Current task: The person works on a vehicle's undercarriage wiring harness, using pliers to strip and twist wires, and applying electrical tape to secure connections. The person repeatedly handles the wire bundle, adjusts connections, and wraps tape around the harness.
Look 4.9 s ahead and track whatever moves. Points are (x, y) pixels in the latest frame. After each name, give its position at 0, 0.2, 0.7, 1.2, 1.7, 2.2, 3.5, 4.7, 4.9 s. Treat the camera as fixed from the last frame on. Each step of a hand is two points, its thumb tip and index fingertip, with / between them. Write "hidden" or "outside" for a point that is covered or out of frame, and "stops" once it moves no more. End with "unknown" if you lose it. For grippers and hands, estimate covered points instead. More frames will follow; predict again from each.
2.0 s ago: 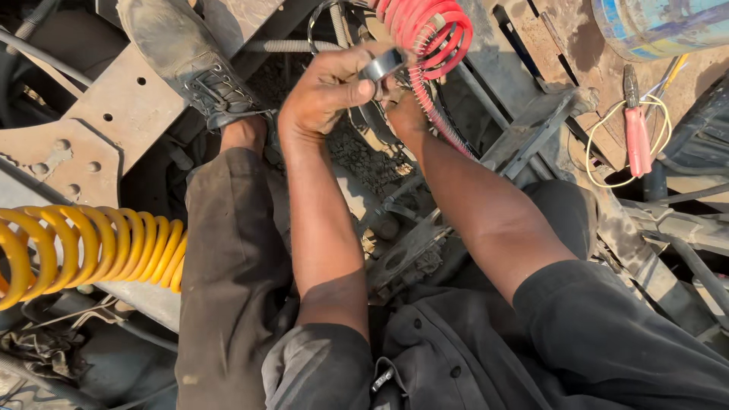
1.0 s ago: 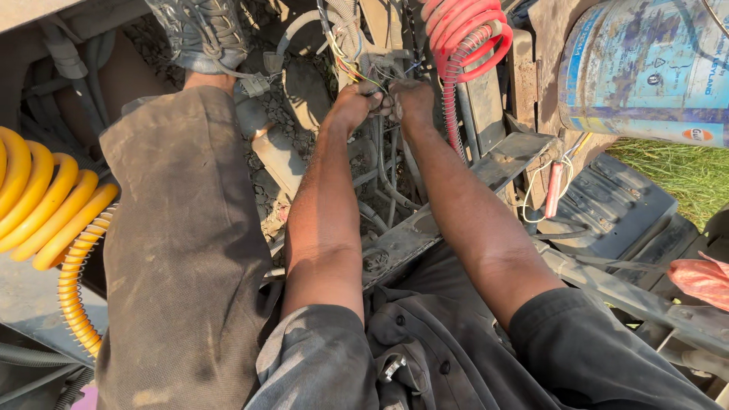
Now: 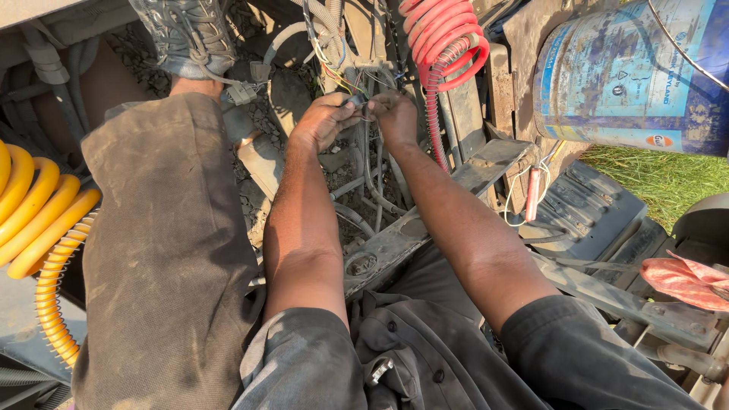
roll of black electrical tape: (353, 102) (359, 98) (374, 97) (369, 87) (366, 105) (379, 87) (380, 89) (371, 97) (367, 101)
bundle of multicolored harness wires: (351, 84) (347, 75) (344, 68) (345, 76) (351, 76) (350, 71) (351, 77) (349, 69) (352, 67)
left hand: (357, 98)/(362, 99) (360, 89)/(364, 94) (383, 74)/(369, 70) (361, 86)/(353, 78) (368, 84)/(365, 92) (378, 61)/(366, 76) (370, 72)/(370, 76) (374, 73)/(368, 78) (376, 81)/(370, 91)
right hand: (369, 103)/(370, 100) (362, 109)/(364, 103) (371, 105)/(374, 95) (366, 94)/(368, 95) (375, 97)/(377, 96) (371, 95)/(372, 90) (380, 93)/(383, 86) (375, 102)/(387, 65) (374, 104)/(385, 65)

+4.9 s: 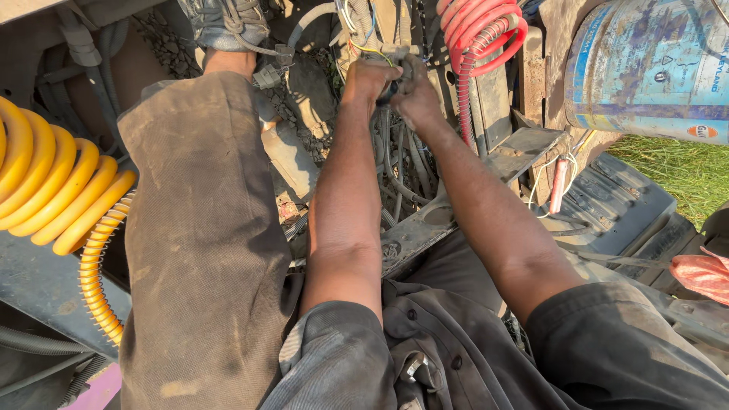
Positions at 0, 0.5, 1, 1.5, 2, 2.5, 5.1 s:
roll of black electrical tape: (390, 88) (410, 74) (388, 93) (412, 78) (402, 73) (391, 91) hidden
right hand: (396, 92)/(409, 51) (415, 72)/(425, 59) (399, 93)/(411, 64) (412, 82)/(424, 55) (393, 87)/(410, 61) (402, 88)/(407, 60) (415, 67)/(423, 63)

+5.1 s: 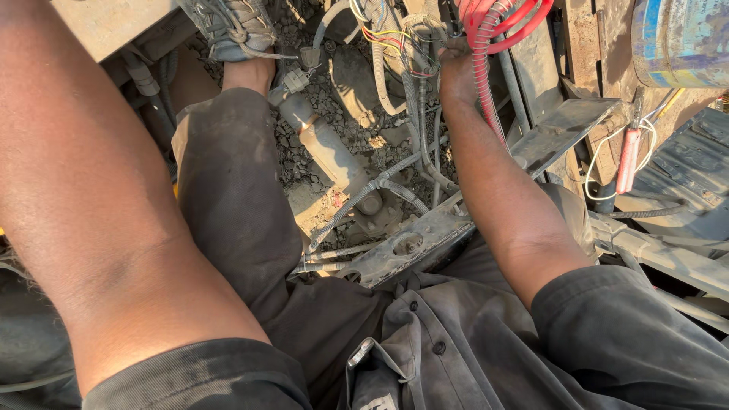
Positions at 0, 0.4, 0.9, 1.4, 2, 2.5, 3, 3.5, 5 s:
bundle of multicolored harness wires: (401, 46) (423, 49) (403, 49) (402, 46) (414, 39) (426, 46) (429, 50) (429, 49) (422, 37)
right hand: (443, 48)/(451, 42) (431, 62)/(436, 51) (433, 81)/(434, 62) (439, 60)/(432, 49) (431, 62)/(431, 58) (436, 60)/(434, 53) (435, 59)/(434, 52) (435, 54)/(434, 63) (432, 42)/(436, 42)

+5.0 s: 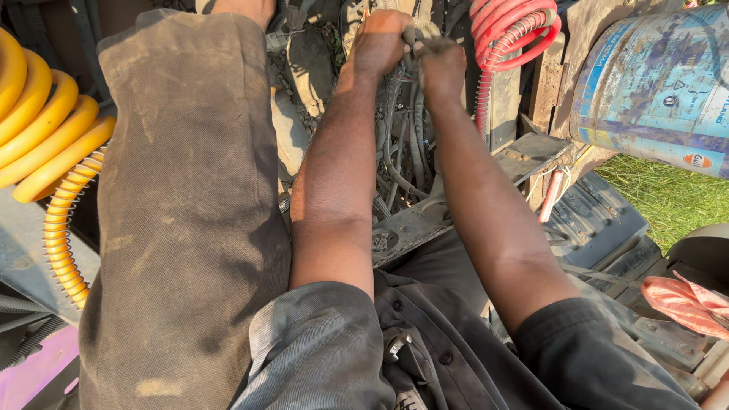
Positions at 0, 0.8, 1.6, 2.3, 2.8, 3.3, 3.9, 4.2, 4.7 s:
bundle of multicolored harness wires: (410, 36) (414, 42) (418, 40) (409, 31) (399, 26) (387, 32) (357, 18) (351, 17) (362, 19)
left hand: (405, 40)/(412, 40) (404, 32)/(408, 24) (406, 34)/(418, 33) (409, 35)/(397, 21) (404, 38)/(393, 30) outside unknown
right hand: (418, 45)/(422, 46) (416, 57)/(421, 52) (423, 48)/(423, 47) (421, 41)/(424, 51) (412, 40)/(419, 45) (404, 36)/(408, 43) (378, 32)/(377, 29) (374, 36)/(372, 30) (384, 34)/(384, 32)

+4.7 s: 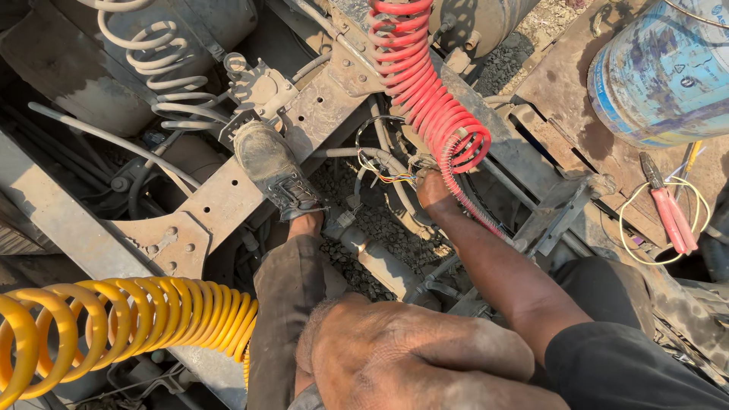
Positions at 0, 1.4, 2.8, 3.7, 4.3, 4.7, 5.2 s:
roll of black electrical tape: hidden (438, 194) (439, 186) (447, 181) (431, 189) (443, 171) (442, 187)
bundle of multicolored harness wires: (400, 178) (431, 178) (425, 178) (418, 176) (405, 176) (410, 179) (418, 178)
left hand: outside (444, 184)/(446, 179) (439, 180)/(433, 177) (439, 169)/(438, 173) (425, 166)/(424, 165) (432, 165)/(431, 167) (438, 170)/(432, 179)
right hand: (418, 177)/(418, 175) (449, 176)/(450, 177) (446, 180)/(449, 182) (444, 185)/(441, 180) (442, 181)/(433, 171) (447, 174)/(455, 155) (445, 191)/(441, 175)

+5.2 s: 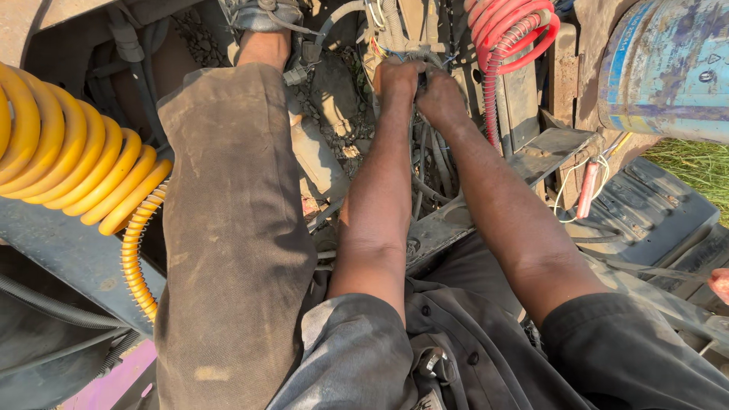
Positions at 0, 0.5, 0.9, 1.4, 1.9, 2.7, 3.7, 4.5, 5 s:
roll of black electrical tape: (420, 82) (414, 89) (410, 62) (399, 82) (407, 66) (407, 67) (406, 77) (399, 78) (397, 89)
bundle of multicolored harness wires: (399, 57) (392, 56) (387, 58) (383, 52) (382, 51) (383, 53) (391, 48) (383, 61) (386, 58)
left hand: (426, 58)/(415, 67) (420, 56)/(412, 67) (421, 47)/(409, 43) (415, 52)/(397, 64) (416, 59)/(412, 57) (403, 56)/(400, 60) (426, 53)/(419, 62) (401, 77)/(410, 73) (406, 78)/(408, 75)
right hand: (421, 87)/(424, 66) (424, 89)/(427, 69) (412, 63)/(422, 64) (405, 82)/(412, 53) (413, 66)/(424, 35) (406, 68)/(425, 43) (408, 85)/(427, 37) (403, 70)/(404, 63) (395, 75)/(398, 76)

